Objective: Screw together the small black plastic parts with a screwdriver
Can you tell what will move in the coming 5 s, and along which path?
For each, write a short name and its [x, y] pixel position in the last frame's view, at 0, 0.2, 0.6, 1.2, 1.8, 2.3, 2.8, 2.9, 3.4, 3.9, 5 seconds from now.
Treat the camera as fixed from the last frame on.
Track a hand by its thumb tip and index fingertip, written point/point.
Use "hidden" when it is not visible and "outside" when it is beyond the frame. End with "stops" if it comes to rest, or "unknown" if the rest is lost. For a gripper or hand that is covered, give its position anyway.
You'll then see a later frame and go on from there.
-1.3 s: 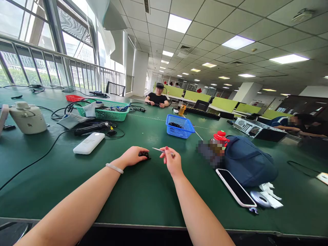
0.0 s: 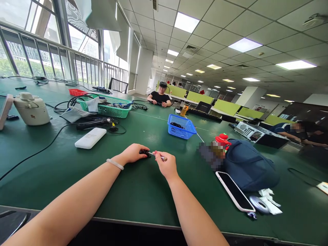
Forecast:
small silver screwdriver: [158, 156] [158, 155] [157, 153] [157, 156] [152, 159] [154, 158] [163, 152] [163, 151] [162, 153] [162, 152] [168, 152]
small black plastic part: [145, 152] [144, 152] [143, 150] [143, 150] [143, 150] [143, 152] [139, 146] [139, 148] hidden hidden [136, 151]
left hand: [147, 157]/[149, 151] [147, 155]/[148, 150] [147, 153]/[147, 150] [146, 154]/[147, 150] [146, 155]/[148, 149] [148, 157]/[149, 151] [144, 149]/[143, 146] [142, 150]/[142, 147] [145, 158]/[150, 149] [147, 160]/[151, 149] [133, 146]/[128, 146]
right hand: [156, 152]/[152, 154] [157, 150]/[153, 153] [161, 148]/[157, 150] [155, 153]/[150, 154] [150, 158]/[145, 156] [151, 156]/[146, 155] [164, 149]/[158, 149] [164, 149]/[158, 150] [161, 149]/[156, 151] [162, 149]/[156, 151] [170, 145]/[164, 153]

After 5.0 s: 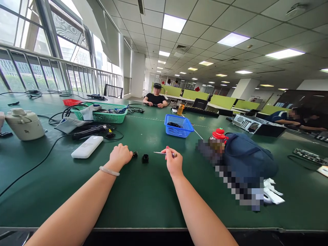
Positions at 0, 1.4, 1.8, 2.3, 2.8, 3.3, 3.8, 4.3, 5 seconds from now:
small black plastic part: [135, 155] [113, 143] [112, 143] [109, 144] [107, 142] [108, 141] hidden hidden hidden
left hand: [130, 151]/[126, 151] [114, 146]/[113, 140] [109, 147]/[110, 139] [106, 148]/[106, 139] [105, 141]/[106, 134] [108, 140]/[108, 135] [108, 142]/[112, 138] stops

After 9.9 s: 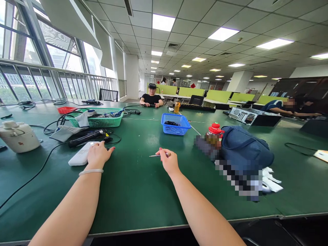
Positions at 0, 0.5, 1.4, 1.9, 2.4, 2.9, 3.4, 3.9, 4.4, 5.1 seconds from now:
small black plastic part: hidden hidden [111, 149] [148, 160] [149, 160] [151, 159] [152, 161] [151, 160] stops
left hand: [113, 146]/[103, 143] [113, 147]/[105, 143] [115, 150]/[108, 143] [144, 162]/[153, 150] [152, 165]/[153, 156] [148, 162]/[154, 155] [152, 164]/[155, 157] [154, 164]/[154, 159] stops
right hand: [160, 148]/[156, 156] [160, 148]/[156, 156] [160, 148]/[157, 156] [163, 146]/[159, 152] [163, 146]/[163, 159] [164, 146]/[163, 159] [162, 148]/[163, 161] [159, 150]/[162, 161] stops

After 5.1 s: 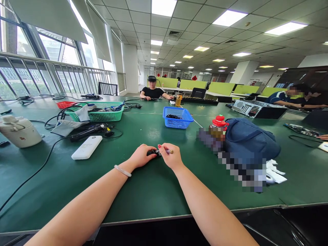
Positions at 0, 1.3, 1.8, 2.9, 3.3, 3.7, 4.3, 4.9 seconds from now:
small silver screwdriver: [165, 152] [167, 148] [165, 150] [164, 147] [173, 141] [163, 146] stops
left hand: [156, 155]/[157, 152] [155, 152]/[156, 150] [155, 153]/[155, 149] [150, 155]/[153, 149] [152, 156]/[150, 152] [152, 157]/[149, 152] [155, 156]/[148, 153] [152, 158]/[151, 153]
right hand: [159, 145]/[163, 155] [164, 141]/[162, 147] [161, 147]/[159, 147] [171, 137]/[170, 144] [182, 132]/[179, 140] [163, 141]/[164, 146] [163, 141]/[164, 147] [159, 145]/[162, 148]

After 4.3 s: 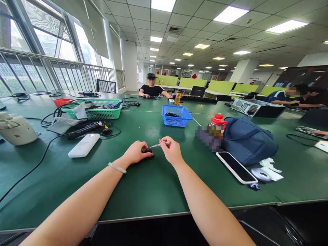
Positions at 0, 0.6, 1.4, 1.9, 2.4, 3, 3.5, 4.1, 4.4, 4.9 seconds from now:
small silver screwdriver: [160, 145] [160, 145] [160, 144] [157, 145] [154, 146] [158, 144] [158, 144] [154, 146] stops
right hand: [160, 140]/[162, 146] [157, 143]/[160, 146] [159, 144]/[161, 137] [154, 146]/[154, 143] [152, 148]/[153, 144] [157, 144]/[156, 144] [158, 142]/[158, 143] [151, 147]/[151, 147] stops

